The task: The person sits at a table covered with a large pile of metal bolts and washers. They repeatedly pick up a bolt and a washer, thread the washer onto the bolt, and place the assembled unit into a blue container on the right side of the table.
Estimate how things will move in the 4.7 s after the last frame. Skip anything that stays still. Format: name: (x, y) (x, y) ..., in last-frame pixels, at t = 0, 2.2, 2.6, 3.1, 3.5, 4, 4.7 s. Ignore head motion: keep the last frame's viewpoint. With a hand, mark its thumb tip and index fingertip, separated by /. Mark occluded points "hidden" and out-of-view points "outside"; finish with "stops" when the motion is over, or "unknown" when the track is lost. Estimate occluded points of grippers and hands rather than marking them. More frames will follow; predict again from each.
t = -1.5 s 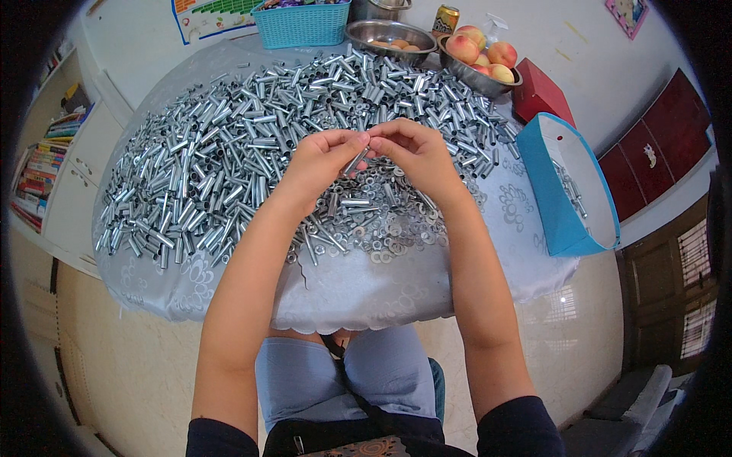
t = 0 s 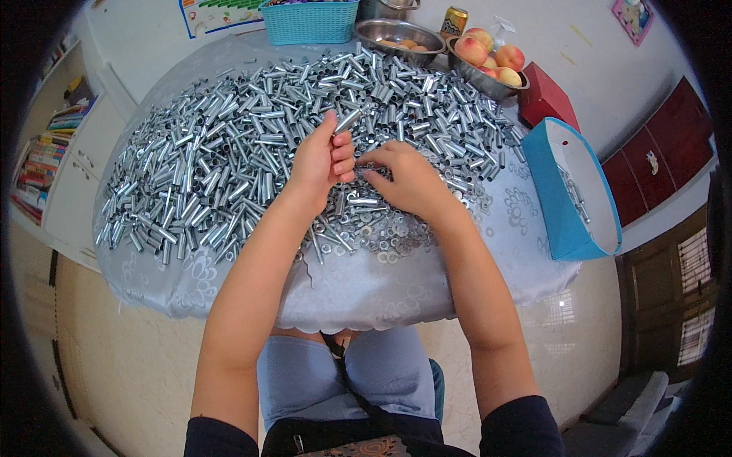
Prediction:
silver sleeve anchor bolt: (347, 122) (372, 143) (377, 142) (377, 141) (373, 139) (374, 136) (367, 138)
left hand: (332, 111)/(335, 145) (359, 123)/(345, 159) (366, 124)/(349, 161) (366, 122)/(350, 160) (362, 121)/(346, 157) (361, 119)/(348, 156) (355, 122)/(338, 156)
right hand: (375, 174)/(368, 167) (389, 135)/(396, 159) (400, 134)/(418, 161) (398, 125)/(409, 160) (395, 133)/(406, 159) (394, 127)/(393, 154) (390, 143)/(385, 140)

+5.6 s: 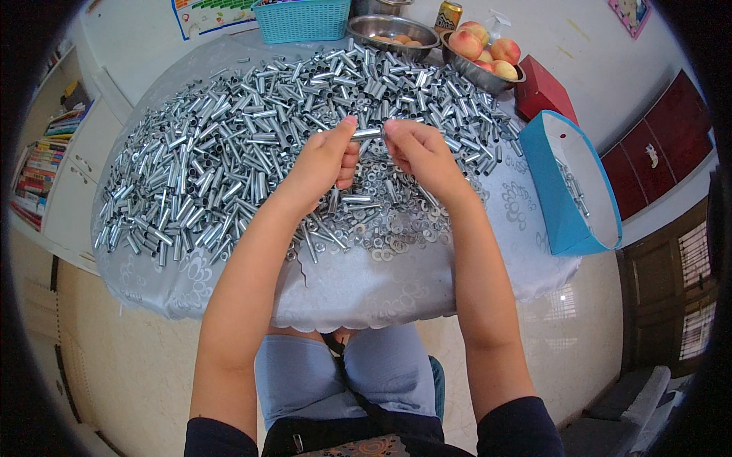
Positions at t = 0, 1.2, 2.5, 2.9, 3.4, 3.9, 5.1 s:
right hand: (387, 125)/(391, 151) (388, 130)/(385, 109) (389, 135)/(398, 166) (388, 124)/(386, 163) (384, 127)/(384, 160) (379, 131)/(381, 152) (377, 137)/(384, 165)

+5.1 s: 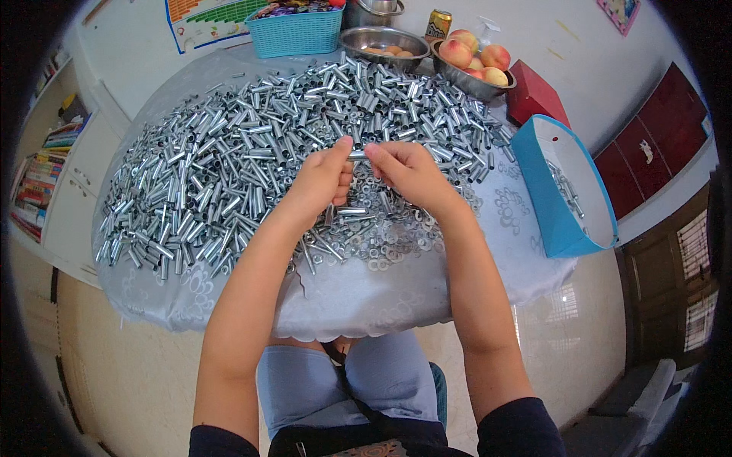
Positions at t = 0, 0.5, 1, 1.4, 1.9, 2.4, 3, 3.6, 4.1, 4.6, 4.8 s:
silver sleeve anchor bolt: (357, 154) (363, 153) (364, 152) (359, 149) (355, 149) (355, 147) (359, 149) (358, 146) (367, 150) (554, 134) (563, 161)
right hand: (371, 150)/(379, 177) (370, 152)/(378, 169) (371, 152)/(376, 167) (372, 146)/(378, 166) (370, 148)/(378, 155) (375, 138)/(376, 152) (372, 143)/(379, 165) (372, 148)/(379, 161) (376, 136)/(383, 163) (556, 146)/(539, 139) (565, 169)/(550, 153)

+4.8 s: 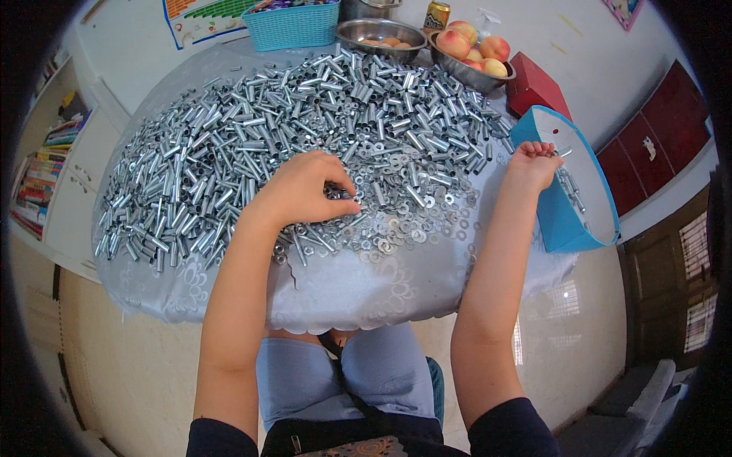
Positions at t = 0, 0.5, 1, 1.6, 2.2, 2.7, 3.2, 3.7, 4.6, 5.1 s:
silver metal sleeve: hidden hidden hidden hidden hidden hidden (343, 131) (333, 134) (336, 137) (322, 146)
silver threaded bolt: (352, 209) (352, 209) hidden hidden hidden hidden (371, 141) (365, 150) (356, 132) (357, 126)
left hand: (353, 209)/(346, 194) (350, 196)/(346, 186) (348, 162)/(340, 162) (343, 157)/(336, 154) (344, 158)/(337, 156) (327, 134)/(329, 138) (345, 142)/(354, 126) (347, 136)/(353, 124) (339, 128)/(340, 150) (321, 128)/(332, 139)
right hand: (565, 161)/(549, 145) (403, 153)/(398, 151) (353, 234)/(352, 217) (359, 229)/(351, 218) (360, 215)/(361, 206) (344, 201)/(342, 189) (373, 129)/(360, 125) (366, 142)/(352, 135) (370, 132)/(364, 126) (377, 123)/(369, 119)

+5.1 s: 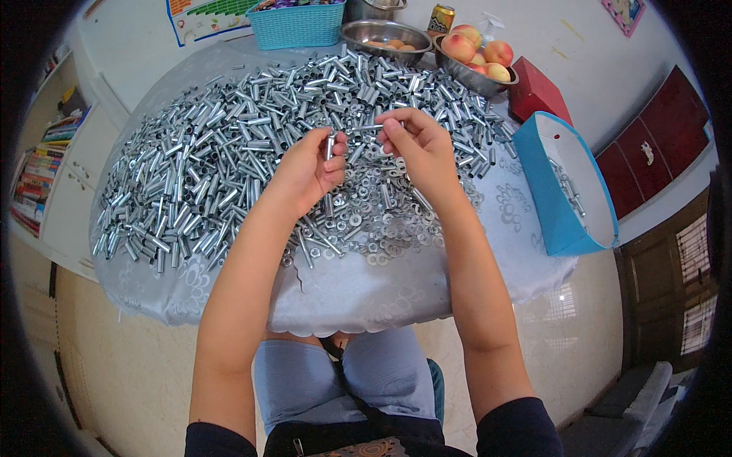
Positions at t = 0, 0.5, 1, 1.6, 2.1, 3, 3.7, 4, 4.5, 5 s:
silver metal sleeve: (329, 147) (314, 143) (310, 141) (317, 142) (344, 155) (388, 177) (374, 164) (367, 158) (379, 147) (390, 137)
silver threaded bolt: (366, 128) (350, 136) (328, 158) (334, 153) (354, 162) (388, 177) (374, 164) (367, 158) (378, 146) (389, 134)
left hand: (328, 129)/(340, 141) (312, 124)/(326, 130) (292, 116)/(308, 116) (297, 115)/(315, 116) (346, 121)/(366, 132) (373, 160)/(375, 143) (381, 179)/(389, 168) (358, 149)/(355, 140) (348, 130)/(345, 124) (340, 178)/(345, 168)
right hand: (386, 126)/(378, 122) (364, 143)/(362, 142) (342, 171)/(342, 161) (347, 165)/(347, 156) (382, 120)/(348, 137) (395, 132)/(367, 144) (391, 133)/(377, 143) (369, 134)/(355, 154) (366, 130)/(351, 138) (391, 116)/(383, 117)

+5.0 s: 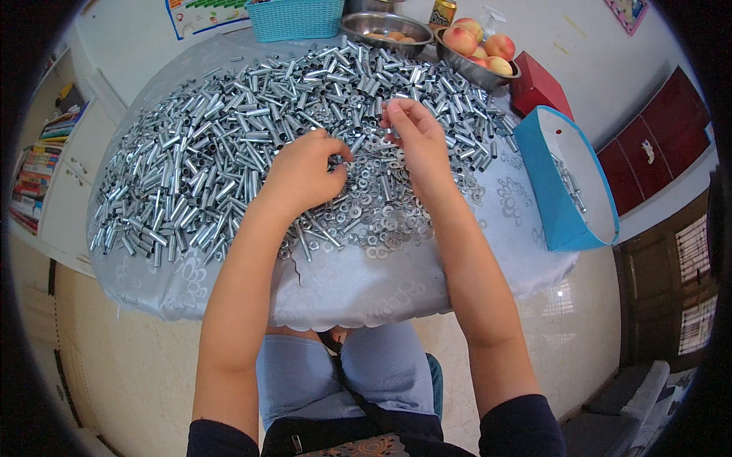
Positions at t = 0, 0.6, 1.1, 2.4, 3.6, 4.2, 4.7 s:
silver metal sleeve: (391, 128) (378, 135) (367, 143) (381, 143) (380, 148) (366, 155) (368, 156)
silver threaded bolt: (390, 125) (378, 132) (365, 139) (380, 137) (379, 144) (363, 148) (362, 145)
left hand: (340, 169)/(345, 159) (348, 174)/(349, 169) (345, 129)/(344, 119) (346, 165)/(350, 158) (344, 163)/(341, 159) (350, 127)/(348, 123) (354, 133)/(353, 127)
right hand: (392, 107)/(384, 107) (381, 116)/(375, 115) (365, 125)/(357, 129) (380, 124)/(361, 120) (377, 131)/(361, 129) (359, 139)/(345, 142) (362, 135)/(347, 137)

